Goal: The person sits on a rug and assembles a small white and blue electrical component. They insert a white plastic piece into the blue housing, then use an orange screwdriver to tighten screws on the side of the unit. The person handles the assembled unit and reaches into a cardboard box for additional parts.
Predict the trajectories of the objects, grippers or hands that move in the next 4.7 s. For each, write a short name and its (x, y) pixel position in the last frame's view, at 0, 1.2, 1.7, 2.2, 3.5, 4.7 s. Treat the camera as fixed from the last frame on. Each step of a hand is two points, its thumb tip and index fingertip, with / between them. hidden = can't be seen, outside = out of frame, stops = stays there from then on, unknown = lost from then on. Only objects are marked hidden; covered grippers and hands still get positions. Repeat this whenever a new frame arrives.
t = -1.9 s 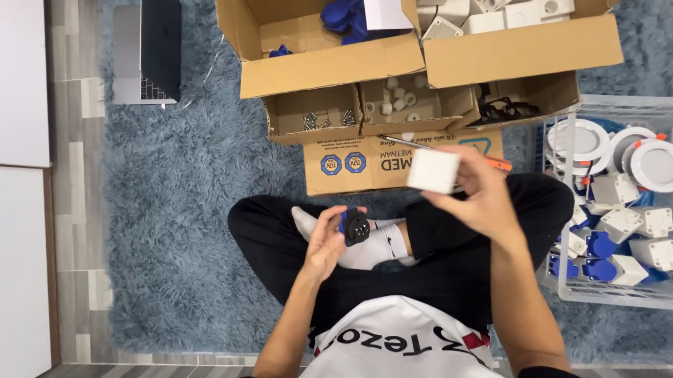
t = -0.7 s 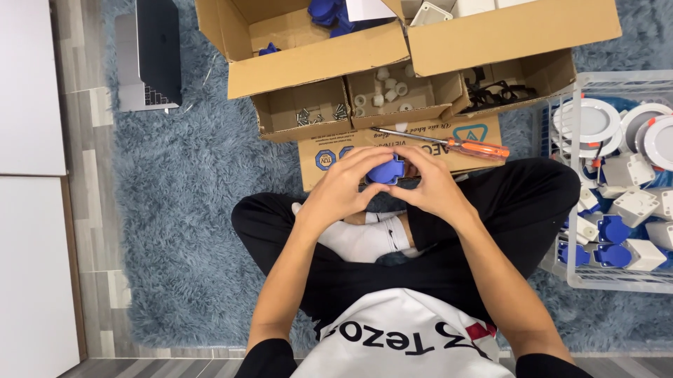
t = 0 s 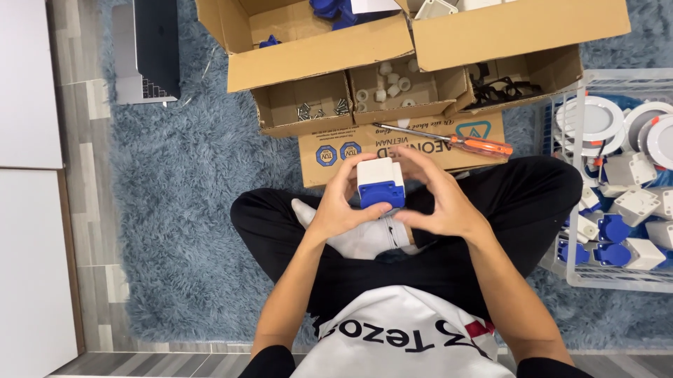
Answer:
blue socket with flip lid: (381, 195) (360, 181) (352, 185) (351, 189) (362, 198) (388, 218)
white square housing: (379, 173) (358, 161) (351, 167) (350, 169) (363, 176) (383, 193)
left hand: (391, 211)/(374, 155) (366, 185)/(353, 151) (356, 183)/(350, 150) (355, 187)/(350, 155) (366, 199)/(357, 159) (402, 235)/(378, 168)
right hand: (389, 221)/(395, 148) (398, 114)/(392, 97) (380, 82)/(400, 88) (378, 72)/(394, 73) (399, 195)/(398, 181) (417, 188)/(408, 193)

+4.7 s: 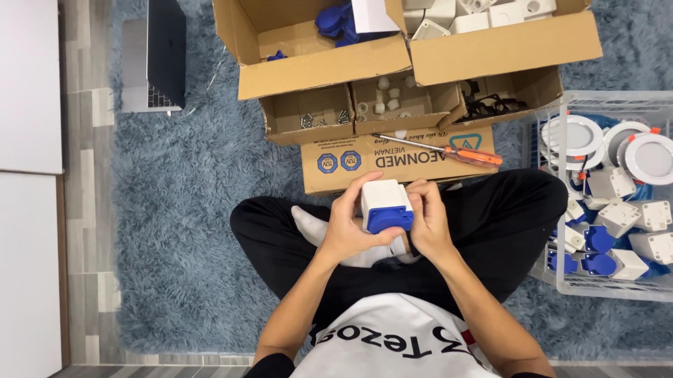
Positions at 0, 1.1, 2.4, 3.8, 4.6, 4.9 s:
blue socket with flip lid: (389, 218) (385, 169) (380, 158) stops
white square housing: (384, 196) (370, 169) (377, 162) stops
orange screwdriver: (444, 149) (444, 149) (399, 108) (425, 113) (477, 168) (472, 166)
small metal screw: hidden hidden hidden (333, 107) (361, 175) (360, 179)
left hand: (402, 235)/(379, 172) (394, 172)/(376, 154) (344, 217)/(339, 221) (340, 205)/(339, 200) (360, 180)/(361, 170) (360, 181)/(360, 175)
right hand: (416, 192)/(407, 198) (454, 167)/(471, 142) (456, 127)/(487, 108) (481, 123)/(506, 113) (543, 167)/(556, 155) (535, 169)/(552, 148)

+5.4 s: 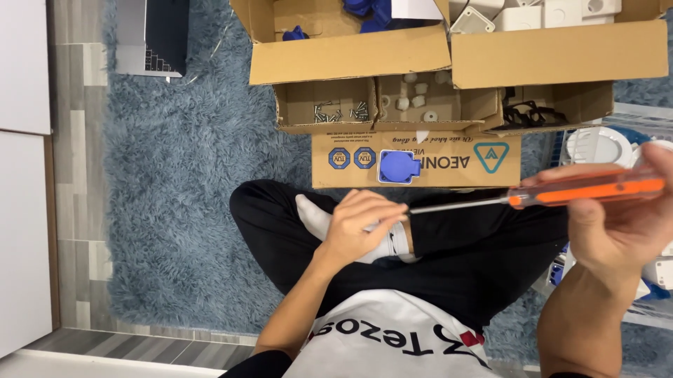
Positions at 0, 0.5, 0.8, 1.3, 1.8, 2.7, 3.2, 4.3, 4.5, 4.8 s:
blue socket with flip lid: (399, 166) (403, 171) (404, 176) stops
white square housing: (395, 168) (399, 174) (401, 179) stops
orange screwdriver: (520, 197) (512, 175) (503, 165) (476, 163) (478, 153) (478, 152) (481, 155) (479, 157) (481, 156) (475, 158)
small metal screw: (405, 213) (434, 189) (436, 181) hidden hidden hidden hidden hidden hidden hidden
left hand: (404, 217)/(405, 210) (399, 187)/(415, 164) (410, 192)/(415, 164) (417, 201)/(415, 163) stops
right hand: (578, 199)/(640, 149) (551, 178)/(605, 129) (531, 166)/(574, 118) (496, 175)/(517, 119) (450, 158)/(509, 104) (452, 158)/(488, 109) (474, 160)/(479, 116) (466, 161)/(480, 113) (496, 170)/(484, 103) (461, 164)/(474, 122)

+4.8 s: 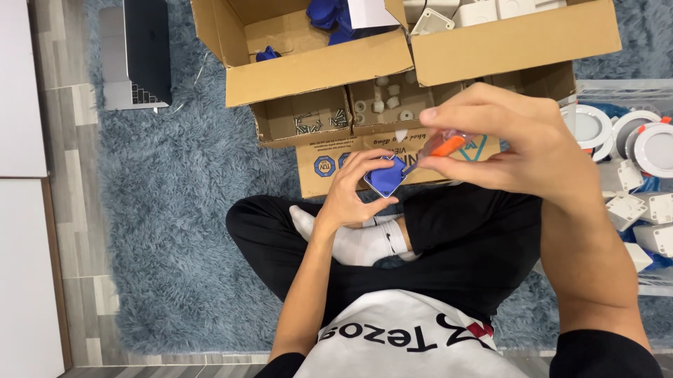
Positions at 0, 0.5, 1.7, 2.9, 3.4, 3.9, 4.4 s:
orange screwdriver: (434, 150) (435, 147) (436, 160) (430, 157) (435, 156) (462, 140) (374, 111)
left hand: (400, 199)/(393, 163) (399, 199)/(393, 163) (400, 200)/(393, 165) (400, 200)/(392, 164) (400, 202)/(390, 163) (399, 202)/(388, 162) (390, 187)/(385, 157)
right hand: (424, 158)/(427, 116) (446, 152)/(431, 100) (457, 162)/(431, 129) (432, 176)/(435, 126) (416, 182)/(432, 154) (490, 142)/(553, 112) (384, 121)/(381, 104)

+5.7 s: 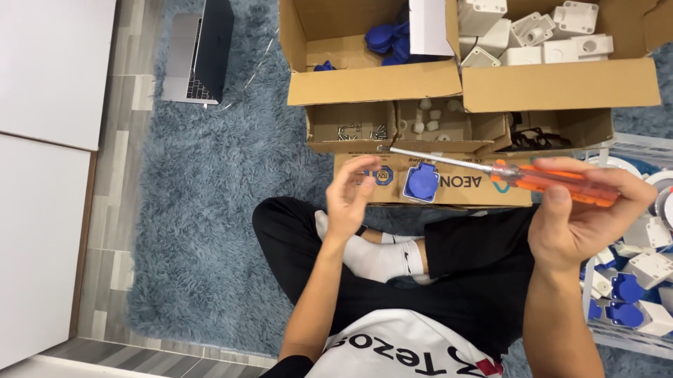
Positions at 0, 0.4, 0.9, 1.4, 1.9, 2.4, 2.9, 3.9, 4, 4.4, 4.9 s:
orange screwdriver: (503, 171) (505, 193) (509, 196) (512, 197) (530, 203) (526, 181) (505, 173) (493, 166) (495, 170) (502, 181) (494, 173)
small metal screw: (385, 148) (380, 179) (381, 188) (389, 192) (434, 217) (452, 195) (446, 193) hidden hidden hidden hidden
left hand: (372, 178)/(374, 161) (380, 183)/(383, 173) (385, 190)/(384, 184) (389, 195)/(387, 191) (435, 226)/(432, 179) (424, 202)/(428, 167) (429, 205)/(423, 163) (428, 209)/(421, 164) stops
right hand: (561, 182)/(595, 179) (569, 200)/(604, 191) (577, 200)/(607, 189) (571, 206)/(612, 181) (568, 205)/(627, 172) (556, 179)/(611, 147) (520, 173)/(554, 138) (454, 170)/(508, 121) (452, 179)/(502, 127) (500, 189)/(506, 133) (469, 180)/(496, 131)

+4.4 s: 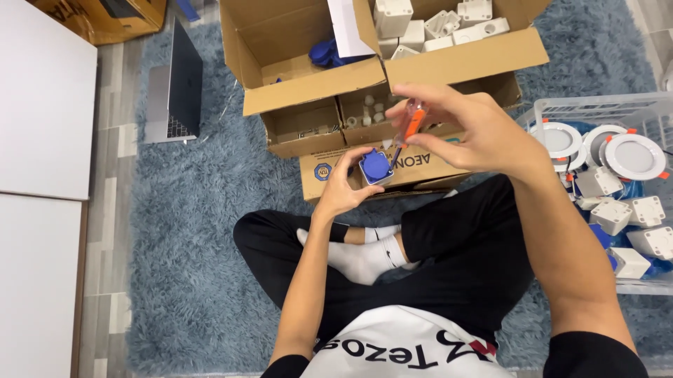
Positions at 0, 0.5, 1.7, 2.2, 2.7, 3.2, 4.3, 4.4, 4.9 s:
right hand: (412, 140)/(396, 90) (389, 139)/(391, 91) (416, 135)/(394, 89) (386, 135)/(391, 95) (397, 135)/(390, 86) (378, 140)/(398, 93) (422, 128)/(386, 89) (419, 135)/(389, 94) (386, 136)/(392, 93)

